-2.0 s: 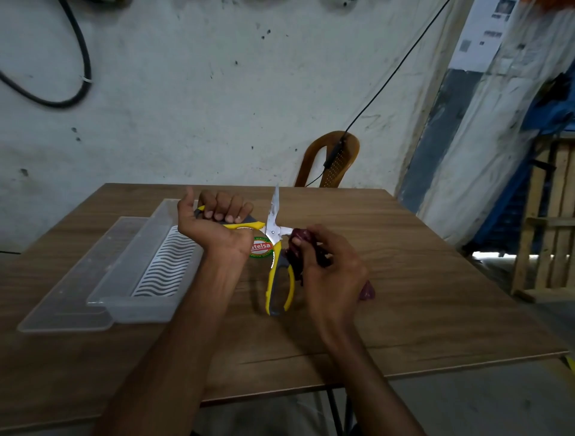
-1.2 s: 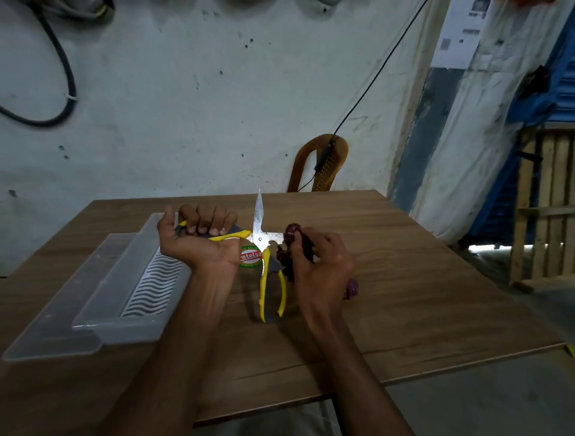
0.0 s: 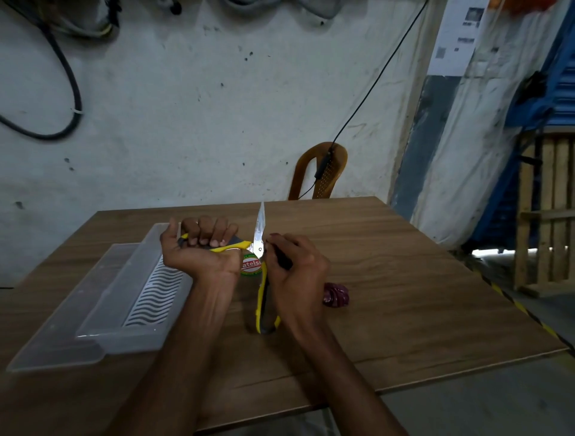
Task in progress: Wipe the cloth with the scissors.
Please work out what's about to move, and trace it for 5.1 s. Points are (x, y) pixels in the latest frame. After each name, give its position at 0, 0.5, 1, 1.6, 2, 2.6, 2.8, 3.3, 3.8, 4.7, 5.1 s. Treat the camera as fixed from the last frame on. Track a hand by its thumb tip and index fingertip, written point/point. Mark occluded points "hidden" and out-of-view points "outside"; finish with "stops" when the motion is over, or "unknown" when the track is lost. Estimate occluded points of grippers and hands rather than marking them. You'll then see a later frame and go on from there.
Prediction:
yellow and grey handled scissors: (257, 249) (259, 250) (267, 254) (266, 252) (265, 251) (255, 247) (261, 249) (267, 255) (264, 250) (248, 246) (252, 251)
maroon cloth: (334, 294) (338, 295) (309, 260) (306, 261) (313, 259) (323, 283) (291, 267) (311, 259) (298, 272) (268, 214) (299, 256)
left hand: (181, 219)/(198, 242) (181, 219)/(196, 242) (188, 219)/(204, 242) (195, 227)/(203, 240) (192, 226)/(200, 240) (182, 230)/(189, 241) (192, 229)/(198, 241) (199, 227)/(204, 240) (193, 228)/(199, 241) (194, 229)/(200, 242) (186, 236)/(192, 246)
right hand: (272, 247)/(270, 234) (280, 247)/(279, 234) (298, 247)/(298, 234) (296, 249)/(297, 236) (303, 245)/(304, 233) (339, 238)/(342, 228) (279, 253)/(276, 242) (305, 250)/(305, 240) (286, 257)/(286, 243) (270, 246)/(255, 231) (317, 199)/(316, 189)

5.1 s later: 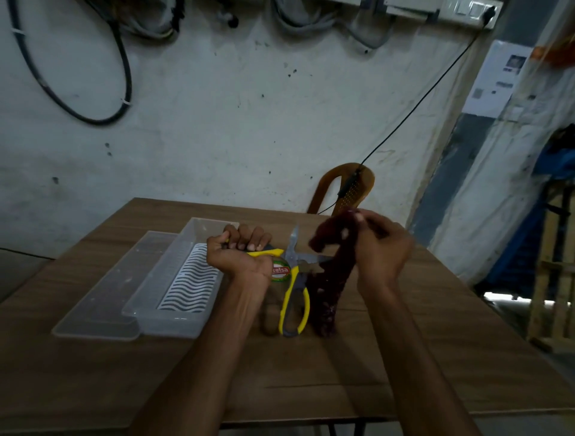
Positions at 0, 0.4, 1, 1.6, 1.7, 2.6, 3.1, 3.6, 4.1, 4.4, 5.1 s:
yellow and grey handled scissors: (290, 258) (305, 266) (300, 264) (302, 263) (307, 266) (313, 267) (298, 261) (306, 268) (308, 270) (298, 265) (306, 270)
maroon cloth: (334, 270) (377, 332) (329, 272) (331, 324) (335, 320) (342, 319) (333, 327) (332, 270) (321, 272) (298, 295) (318, 277)
left hand: (232, 234)/(235, 245) (250, 231)/(249, 243) (247, 231)/(247, 244) (252, 232)/(252, 245) (253, 232)/(252, 245) (258, 229)/(258, 243) (254, 232)/(254, 245) (252, 231)/(253, 244) (258, 233)/(257, 247) stops
right hand: (359, 217)/(360, 208) (344, 257)/(341, 249) (316, 258)/(312, 252) (313, 254)/(307, 250) (316, 241)/(310, 238) (322, 243)/(316, 243) (308, 256)/(304, 248) (342, 220)/(337, 216) (319, 223)/(315, 220) (309, 267)/(304, 260) (315, 223)/(311, 226)

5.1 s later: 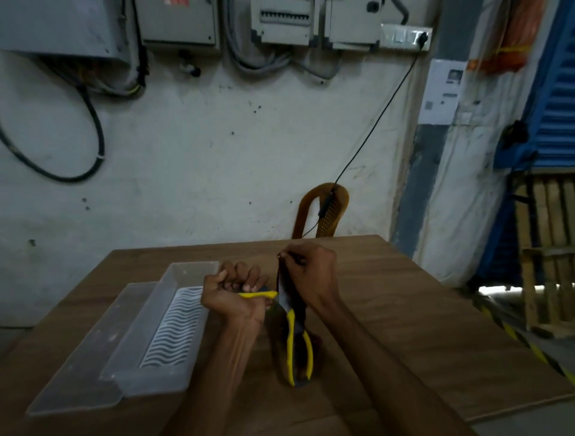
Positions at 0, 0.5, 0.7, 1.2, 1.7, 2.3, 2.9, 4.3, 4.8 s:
maroon cloth: (297, 306) (285, 330) (289, 332) (302, 334) (303, 319) (304, 342) (307, 337) (305, 306) (298, 299)
right hand: (287, 253)/(284, 256) (292, 281)/(288, 279) (291, 297)/(287, 292) (290, 274)/(285, 275) (289, 258)/(286, 258) (293, 290)/(287, 283) (290, 285)/(284, 284) (307, 246)/(303, 245) (295, 244)/(290, 244)

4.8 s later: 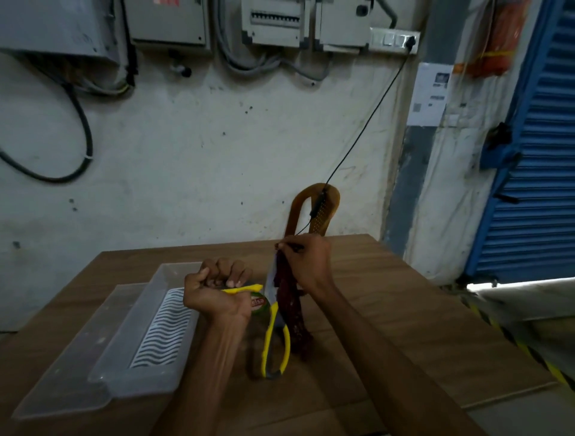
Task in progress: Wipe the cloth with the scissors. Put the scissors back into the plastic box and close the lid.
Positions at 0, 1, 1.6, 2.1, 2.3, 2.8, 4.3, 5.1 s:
yellow and grey handled scissors: (270, 294) (266, 294) (264, 293) (267, 293) (267, 290) (269, 292) (259, 283) (281, 241)
maroon cloth: (288, 297) (292, 333) (287, 324) (287, 318) (288, 295) (289, 303) (313, 320) (329, 313)
left hand: (212, 271)/(212, 283) (212, 272)/(212, 283) (210, 271)/(210, 283) (214, 272)/(214, 284) (208, 272)/(209, 284) (208, 271)/(208, 283) (194, 266)/(199, 276) (249, 271)/(254, 244)
right hand: (286, 243)/(281, 243) (276, 281)/(270, 278) (271, 264)/(266, 263) (273, 265)/(269, 264) (281, 239)/(278, 239) (282, 250)/(278, 250) (327, 285)/(323, 282) (280, 248)/(273, 256)

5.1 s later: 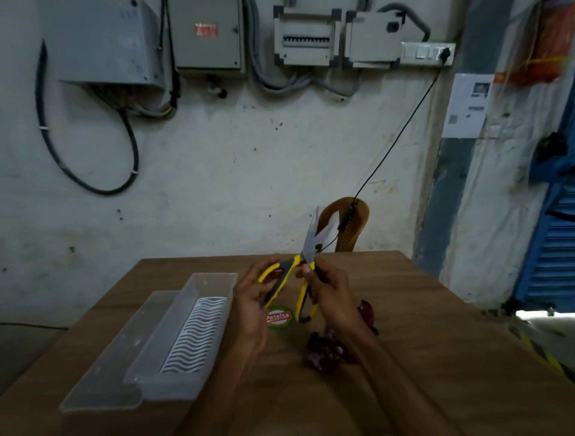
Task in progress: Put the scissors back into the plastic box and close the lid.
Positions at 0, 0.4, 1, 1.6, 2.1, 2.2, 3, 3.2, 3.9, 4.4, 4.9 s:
yellow and grey handled scissors: (306, 257) (297, 262) (295, 269) (280, 265) (284, 270) (283, 269) (285, 272) (264, 270) (192, 316) (199, 336) (204, 341)
clear plastic lid: (121, 349) (121, 349) (121, 349) (121, 349) (121, 349) (121, 349) (121, 349) (121, 349) (121, 349) (121, 349) (143, 344)
left hand: (275, 286)/(280, 259) (294, 279)/(298, 280) (294, 284)/(293, 290) (280, 275)/(287, 258) (278, 273)/(289, 268) (276, 272)/(289, 268) (279, 272)/(283, 262) (258, 267)/(264, 261) (195, 317)/(192, 311) (199, 315)/(204, 311) (144, 335)/(132, 322)
right hand: (305, 264)/(298, 272) (295, 262)/(286, 272) (300, 278)/(290, 272) (278, 303)/(271, 289) (278, 292)/(292, 289) (281, 289)/(290, 292) (290, 284)/(285, 291) (274, 281)/(269, 291) (200, 328)/(210, 311) (212, 334)/(217, 306) (218, 327)/(215, 311)

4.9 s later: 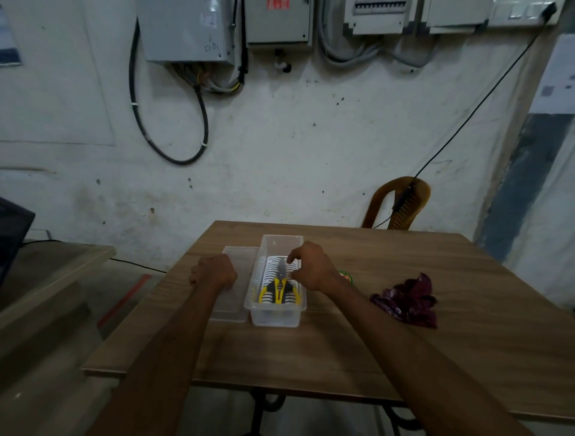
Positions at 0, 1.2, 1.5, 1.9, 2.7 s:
clear plastic lid: (231, 283) (279, 273) (281, 272) (284, 275) (288, 273)
left hand: (229, 278)/(218, 267) (288, 247)/(268, 237) (284, 251)/(272, 239) (292, 250)/(272, 241) (290, 250)/(278, 240)
right hand: (291, 277)/(288, 264) (304, 253)/(306, 264) (297, 265)/(303, 267) (303, 263)/(304, 268) (298, 243)/(302, 246)

